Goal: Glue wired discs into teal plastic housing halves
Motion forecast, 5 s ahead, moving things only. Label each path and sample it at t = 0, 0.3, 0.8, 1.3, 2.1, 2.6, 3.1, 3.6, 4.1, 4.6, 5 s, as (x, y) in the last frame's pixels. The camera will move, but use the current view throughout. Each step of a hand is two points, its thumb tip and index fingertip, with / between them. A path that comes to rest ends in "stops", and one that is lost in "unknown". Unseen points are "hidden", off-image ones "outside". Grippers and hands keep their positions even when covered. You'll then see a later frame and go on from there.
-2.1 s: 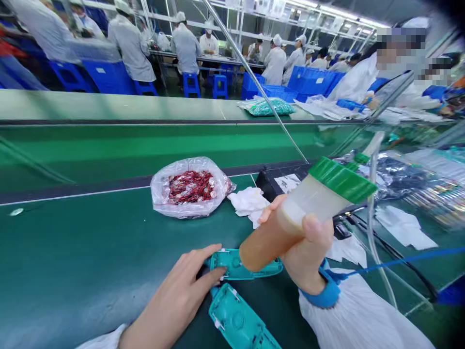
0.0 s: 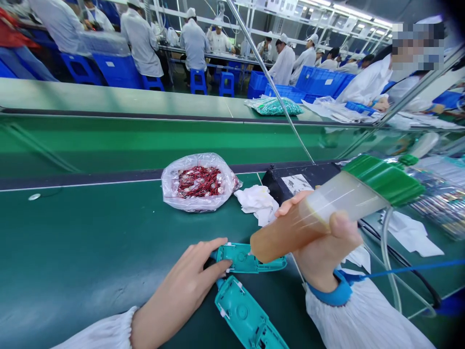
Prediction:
glue syringe with green cap: (331, 211) (340, 210) (295, 233) (289, 231) (286, 233) (290, 229) (299, 229) (293, 231) (289, 233) (286, 238) (281, 236)
teal plastic housing half: (248, 258) (238, 240) (239, 246) stops
teal plastic housing half: (248, 316) (248, 316) (254, 307) (255, 305) (255, 306) (256, 306) (256, 304) (256, 306) (256, 307) stops
left hand: (215, 267)/(232, 265) (206, 272)/(234, 262) (232, 313)/(240, 295) (232, 315)/(238, 293) (233, 314)/(222, 295) (232, 315)/(222, 299) (232, 315)/(222, 298) (234, 319)/(220, 300) (234, 320)/(219, 299) (237, 323)/(221, 301) (239, 325)/(221, 302)
right hand: (328, 209)/(311, 198) (375, 196)/(333, 189) (316, 214)/(279, 221) (298, 217)/(271, 219) (294, 221)/(271, 223) (298, 221)/(277, 218) (305, 231)/(285, 226) (299, 232)/(278, 233) (294, 235)/(275, 230) (294, 253)/(272, 238) (284, 246)/(267, 232)

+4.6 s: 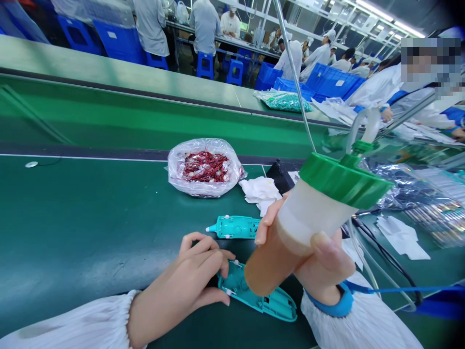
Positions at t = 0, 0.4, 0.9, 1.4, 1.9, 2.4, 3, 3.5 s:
glue syringe with green cap: (309, 221) (302, 219) (309, 221) (316, 223) (324, 226) (324, 225) (309, 223) (307, 222)
right hand: (319, 235)/(290, 222) (306, 229)/(286, 216) (313, 239)/(294, 222) (309, 253)/(287, 214) (322, 253)/(300, 224) (319, 247)/(299, 229) (319, 236)/(294, 227) (317, 235)/(290, 230)

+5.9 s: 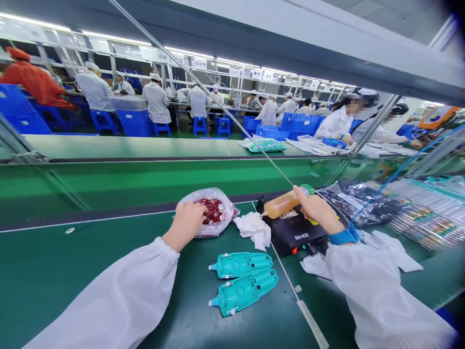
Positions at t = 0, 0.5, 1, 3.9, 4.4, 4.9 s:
left hand: (209, 215)/(206, 210) (204, 214)/(201, 209) (198, 204)/(196, 203) (239, 267)/(242, 255) unknown
right hand: (292, 189)/(299, 207) (287, 211)/(295, 230) (327, 263)/(325, 264) unknown

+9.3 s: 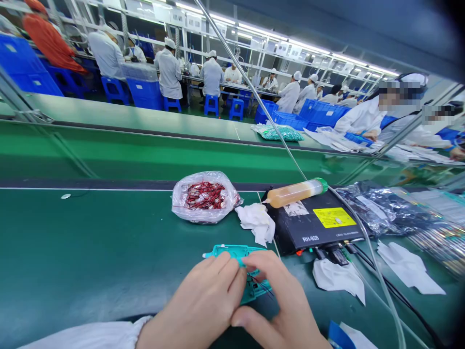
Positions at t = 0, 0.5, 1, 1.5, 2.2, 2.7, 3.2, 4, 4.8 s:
small wired metal disc: hidden (232, 268) (231, 259) (232, 258) (231, 259) (231, 260) stops
left hand: (230, 276)/(236, 289) (221, 270)/(232, 267) (214, 258)/(225, 255) (213, 258)/(226, 256) (213, 258)/(226, 254) (214, 258)/(225, 254) (214, 258)/(226, 254) (214, 259)/(227, 255) (214, 279)/(221, 271)
right hand: (244, 299)/(247, 267) (248, 265)/(243, 274) (248, 255)/(244, 263) (249, 253)/(245, 262) (244, 260)/(236, 264) (247, 264)/(234, 265) (245, 264)/(233, 266) (245, 264)/(231, 265) (250, 262)/(238, 264)

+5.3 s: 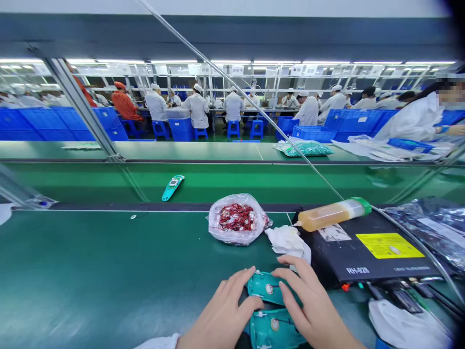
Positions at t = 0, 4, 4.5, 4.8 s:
left hand: outside/(262, 311) (71, 281)/(64, 278) unknown

